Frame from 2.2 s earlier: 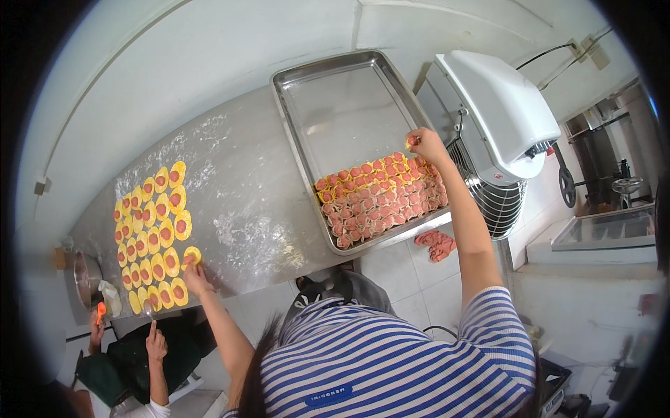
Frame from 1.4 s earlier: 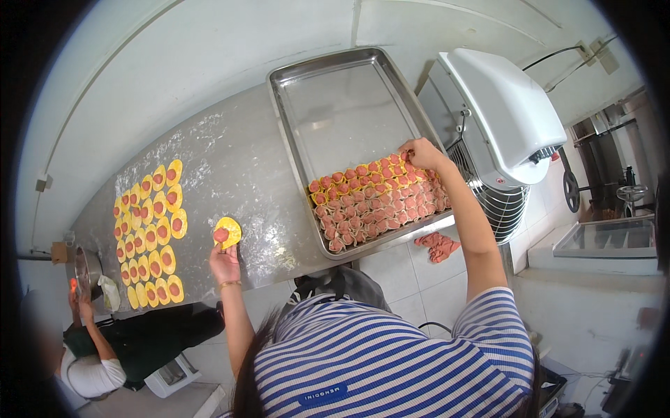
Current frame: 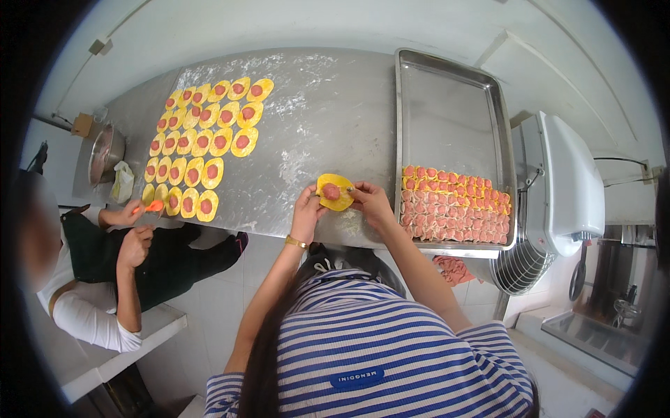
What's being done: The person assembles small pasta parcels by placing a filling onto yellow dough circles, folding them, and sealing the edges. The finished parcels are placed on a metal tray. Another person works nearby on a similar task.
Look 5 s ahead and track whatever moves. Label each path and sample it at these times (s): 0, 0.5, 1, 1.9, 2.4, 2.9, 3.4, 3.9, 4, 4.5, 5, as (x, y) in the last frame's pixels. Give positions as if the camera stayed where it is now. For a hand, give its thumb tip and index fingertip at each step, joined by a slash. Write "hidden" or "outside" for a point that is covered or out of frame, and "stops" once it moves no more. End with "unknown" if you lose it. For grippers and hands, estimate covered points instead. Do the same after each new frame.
yellow dough parcel with meat filling: (334, 192) (338, 199) (342, 194) (348, 208) (350, 208) (350, 210) (353, 210) (352, 213) (359, 214) (505, 180) (488, 182)
yellow dough parcel with meat filling: (244, 142) (244, 142) (244, 142) (244, 142) (244, 142) (244, 142) (244, 142) (244, 142) (244, 142) (251, 156) (315, 184)
left hand: (319, 196)/(324, 185) (330, 202)/(330, 194) (329, 204)/(327, 196) (346, 215)/(344, 202) (347, 215)/(345, 206) (348, 217)/(344, 208) (348, 216)/(348, 204) (244, 162)/(240, 163) (242, 153)/(236, 158) (231, 162)/(236, 157) (278, 192)/(284, 183)
right hand: (351, 188)/(347, 187) (348, 205)/(344, 195) (351, 206)/(350, 193) (360, 211)/(354, 200) (363, 211)/(357, 200) (362, 214)/(353, 201) (361, 218)/(355, 204) (360, 219)/(351, 209) (368, 218)/(362, 207) (503, 186)/(503, 174) (488, 185)/(482, 176)

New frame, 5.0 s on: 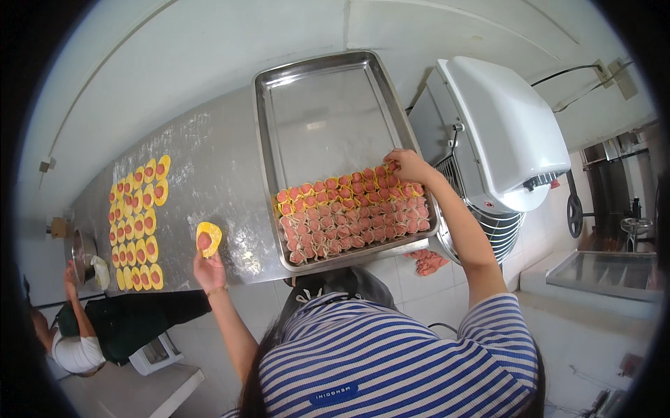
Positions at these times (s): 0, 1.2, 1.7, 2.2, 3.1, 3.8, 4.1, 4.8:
yellow dough parcel with meat filling: (207, 239) (231, 246) (231, 250) (225, 250) (240, 259) (243, 256) (243, 257) (351, 173)
left hand: (196, 251)/(200, 240) (234, 249)/(236, 239) (245, 251)/(241, 245) (242, 257)/(236, 247) (260, 258)/(251, 249) (262, 256)/(254, 251) (248, 257)/(242, 250) (169, 196)/(167, 201)
right hand: (396, 168)/(386, 162) (254, 229)/(253, 226) (255, 243)/(252, 233) (257, 245)/(252, 238) (264, 248)/(254, 244) (265, 249)/(255, 244) (264, 251)/(252, 243) (363, 181)/(358, 166)

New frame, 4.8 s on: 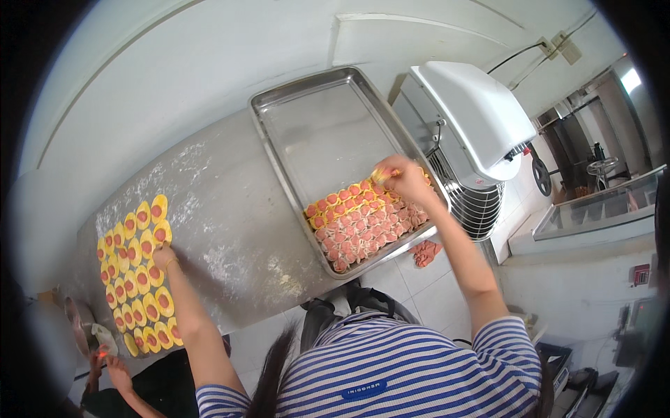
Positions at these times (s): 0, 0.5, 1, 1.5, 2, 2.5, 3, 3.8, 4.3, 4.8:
yellow dough parcel with meat filling: (381, 176) (401, 163) (405, 164) (400, 168) (407, 166) stops
yellow dough parcel with meat filling: (162, 234) (191, 265) (228, 251) (240, 258) (261, 258) (266, 271) (263, 272) (277, 278) stops
left hand: (165, 240)/(163, 247) (180, 276)/(182, 266) (211, 266)/(213, 256) (226, 272)/(228, 264) (255, 266)/(252, 254) (266, 275)/(261, 264) (267, 275)/(262, 270) (287, 276)/(276, 273) (292, 277)/(284, 270) (293, 275)/(282, 270)
right hand: (384, 184)/(378, 171) (404, 166)/(396, 161) (408, 167)/(395, 164) (406, 166)/(393, 162) (282, 228)/(275, 228) (282, 260)/(274, 252) (280, 264)/(273, 255) (292, 265)/(281, 261) (298, 265)/(287, 263) (299, 265)/(286, 264)

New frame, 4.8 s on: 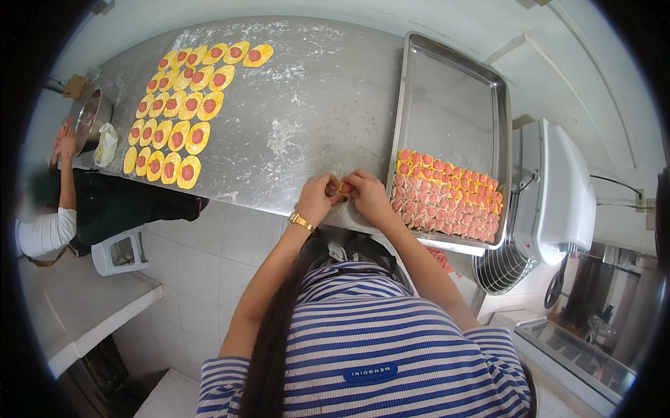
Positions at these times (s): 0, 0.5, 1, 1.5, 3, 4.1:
yellow dough parcel with meat filling: (343, 188) (342, 189) (353, 186) (520, 187) (499, 186) (501, 189)
yellow dough parcel with meat filling: (258, 55) (258, 55) (258, 55) (253, 57) (297, 159) (299, 160)
left hand: (341, 196)/(336, 185) (338, 195)/(335, 183) (271, 119)/(272, 119) (250, 65)/(241, 73) (281, 173)/(278, 175) (275, 168)/(270, 169)
right hand: (355, 191)/(345, 182) (353, 192)/(342, 178) (359, 193)/(353, 178) (506, 199)/(511, 180) (494, 185)/(486, 181) (497, 180)/(491, 168)

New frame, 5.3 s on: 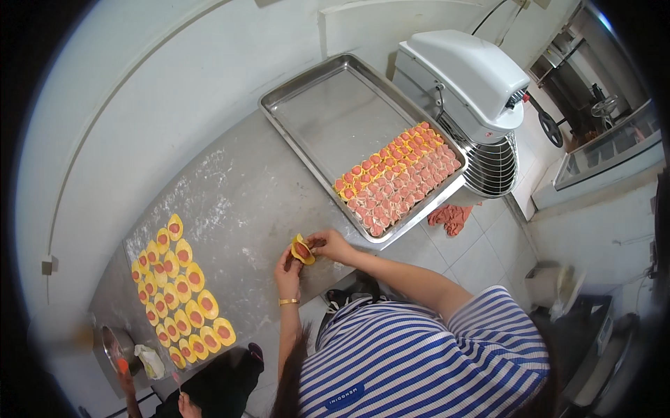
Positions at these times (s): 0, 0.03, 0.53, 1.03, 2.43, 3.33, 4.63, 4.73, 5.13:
yellow dough parcel with meat filling: (301, 250) (302, 249) (298, 242) (312, 246) (313, 251) (313, 247) (317, 250) (317, 247) (329, 144)
left hand: (296, 257)/(293, 247) (297, 256)/(294, 246) (299, 256)/(292, 252) (308, 258)/(304, 254) (320, 256)/(310, 253) (318, 251)/(309, 245) (307, 261)/(301, 257) (279, 282)/(276, 280) (233, 342)/(232, 348)
right hand: (310, 246)/(306, 241) (311, 247)/(306, 242) (312, 244)/(305, 235) (324, 249)/(314, 234) (326, 244)/(312, 242) (327, 244)/(313, 236) (327, 247)/(316, 245) (328, 245)/(317, 242) (335, 146)/(324, 139)

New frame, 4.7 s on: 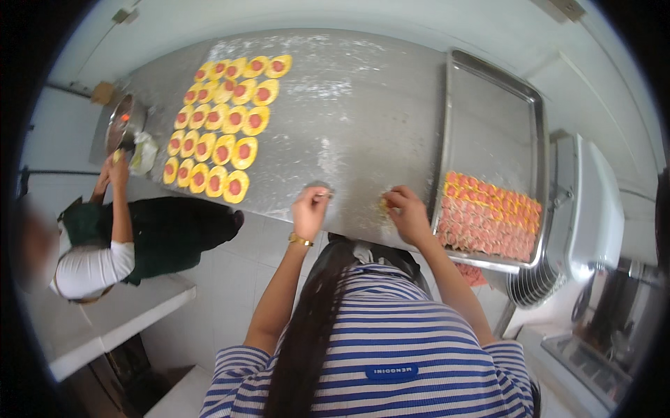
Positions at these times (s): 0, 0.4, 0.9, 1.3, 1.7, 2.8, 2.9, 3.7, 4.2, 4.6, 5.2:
yellow dough parcel with meat filling: (385, 204) (474, 144) (450, 162) stops
yellow dough parcel with meat filling: (236, 187) (233, 188) (231, 188) (246, 190) (358, 179) (379, 184) (379, 186) (386, 202) stops
left hand: (322, 196)/(321, 191) (227, 201)/(222, 205) (221, 198)/(222, 197) (232, 197)/(238, 188) (334, 179)/(342, 172) (365, 193)/(363, 184) (364, 192)/(363, 181) (375, 208)/(374, 193) stops
right hand: (391, 210)/(387, 199) (472, 148)/(471, 134) (456, 166)/(444, 154) (456, 165)/(447, 153) (371, 171)/(365, 167) (385, 194)/(386, 180) (387, 195)/(387, 181) (395, 201)/(392, 191) (392, 206)/(386, 195) stops

